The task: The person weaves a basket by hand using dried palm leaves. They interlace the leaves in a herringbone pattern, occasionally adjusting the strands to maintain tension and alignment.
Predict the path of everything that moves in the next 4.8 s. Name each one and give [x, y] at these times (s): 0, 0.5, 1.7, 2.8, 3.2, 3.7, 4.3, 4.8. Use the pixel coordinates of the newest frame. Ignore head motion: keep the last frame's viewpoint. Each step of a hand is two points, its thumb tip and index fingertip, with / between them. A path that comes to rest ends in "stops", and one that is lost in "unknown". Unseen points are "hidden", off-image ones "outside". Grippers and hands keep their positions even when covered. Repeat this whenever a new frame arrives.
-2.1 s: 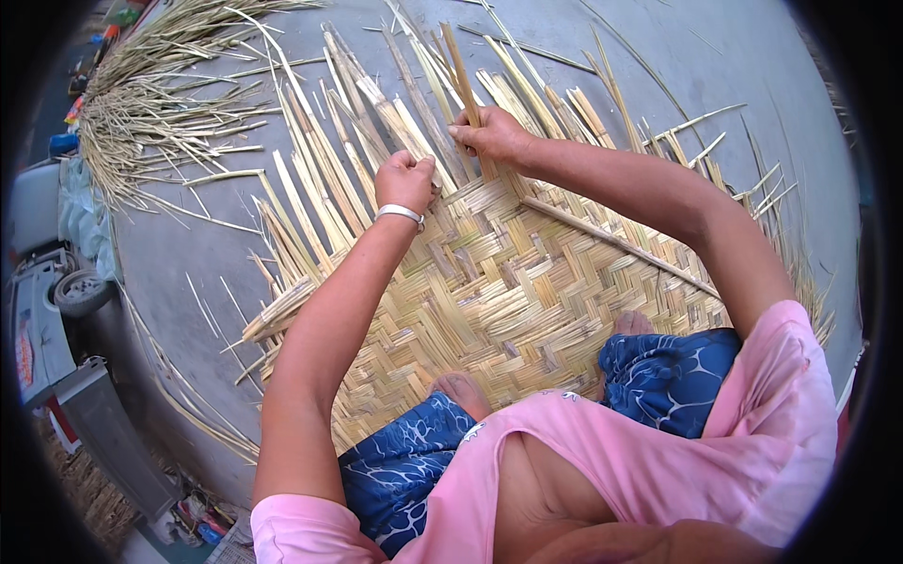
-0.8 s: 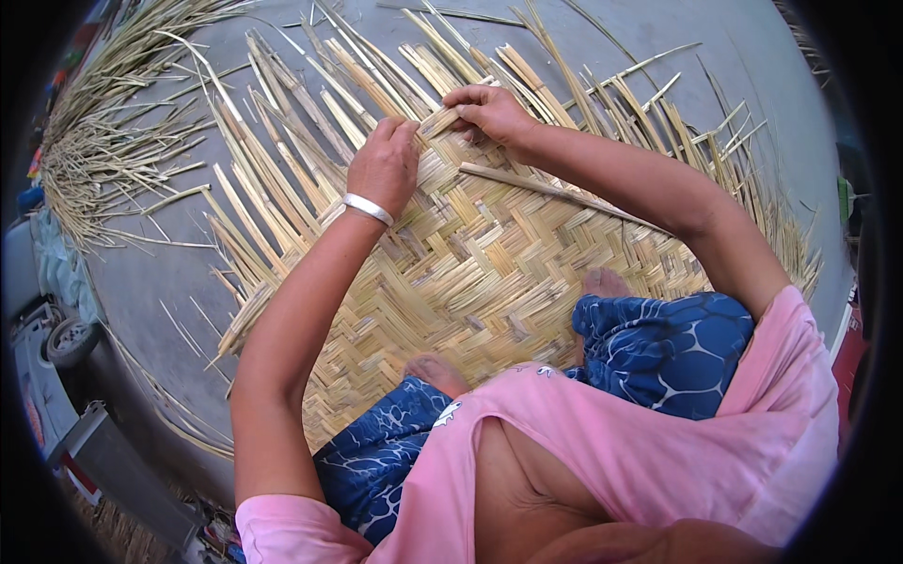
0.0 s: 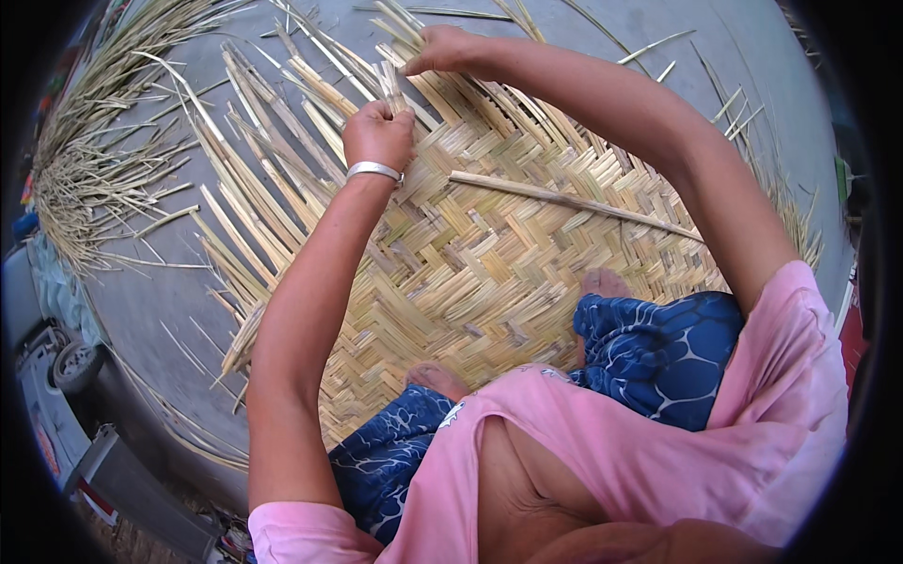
long flat dried palm leaf strip: [574, 202] [574, 202] [571, 211] [577, 199] [560, 218] [491, 274] [338, 225] [250, 200]
left hand: [410, 111]/[402, 126] [401, 112]/[398, 124] [427, 183]/[429, 156] [463, 285]/[458, 283] [482, 297]/[475, 289] [477, 278]/[465, 283] [403, 253]/[398, 238] [269, 173]/[255, 181]
right hand: [402, 77]/[413, 56] [393, 88]/[393, 76] [539, 204]/[527, 186] [514, 185]/[515, 195] [507, 204]/[512, 211] [471, 242]/[475, 239] [333, 203]/[337, 193] [277, 183]/[294, 174]

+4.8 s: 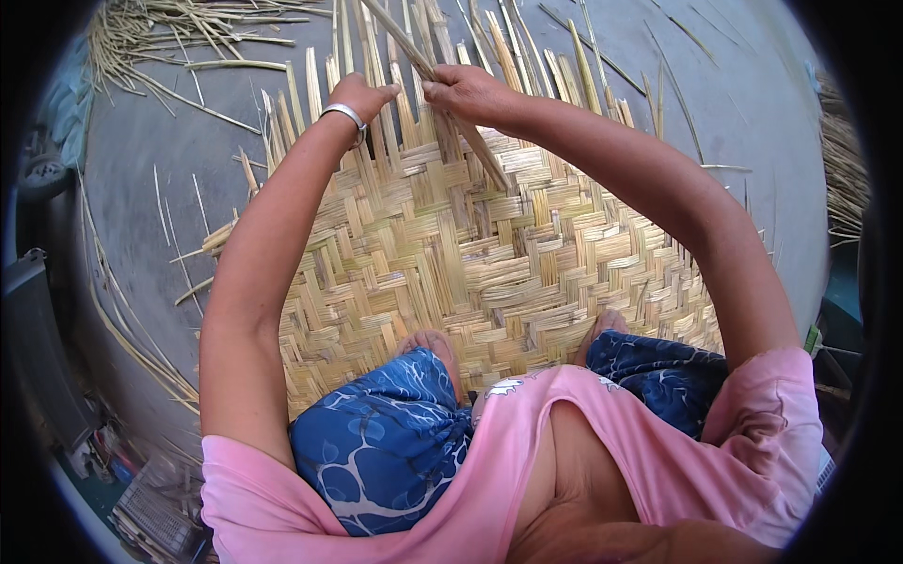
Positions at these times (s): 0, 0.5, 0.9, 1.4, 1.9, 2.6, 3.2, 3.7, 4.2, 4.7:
long flat dried palm leaf strip: [425, 70] [453, 56] [471, 64] [464, 83] [448, 67] [350, 113] [364, 151] [377, 148] [352, 159] [354, 156]
left hand: [394, 86]/[368, 88] [415, 50]/[409, 64] [437, 70]/[428, 69] [427, 73]/[418, 62] [425, 77]/[423, 66] [343, 109]/[343, 100] [448, 139]/[442, 117] [480, 119]/[467, 119] [461, 107]/[452, 115] [462, 104]/[455, 114]
right hand: [427, 87]/[433, 95] [447, 76]/[448, 91] [461, 77]/[454, 94] [461, 97]/[459, 111] [451, 100]/[448, 105] [469, 108]/[475, 115] [513, 127]/[514, 125] [523, 97]/[519, 87] [490, 91]/[490, 69] [488, 76]/[496, 76]

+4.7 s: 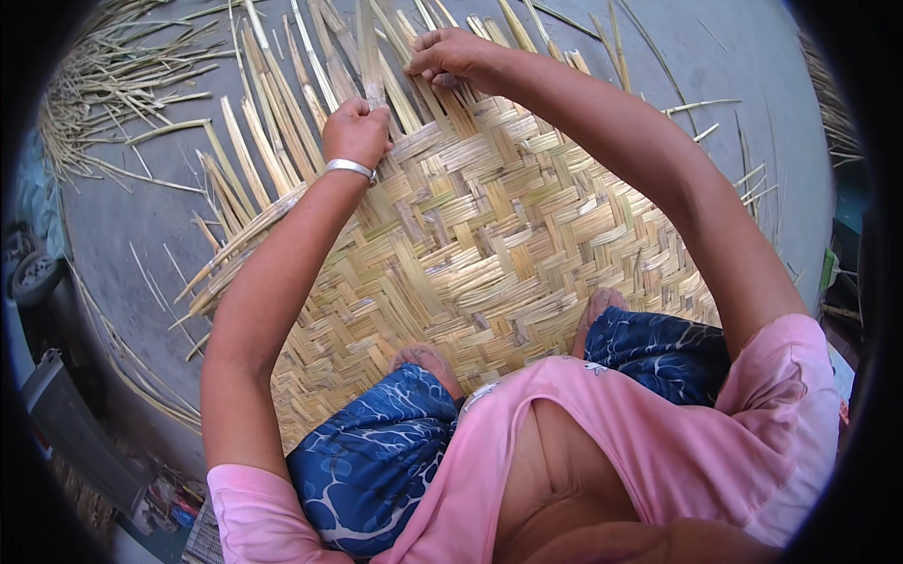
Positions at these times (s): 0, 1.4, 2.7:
left hand: [386, 107]/[382, 120] [396, 122]/[384, 115] [393, 149]/[394, 118]
right hand: [404, 70]/[414, 66] [462, 78]/[459, 70] [465, 80]/[461, 75]

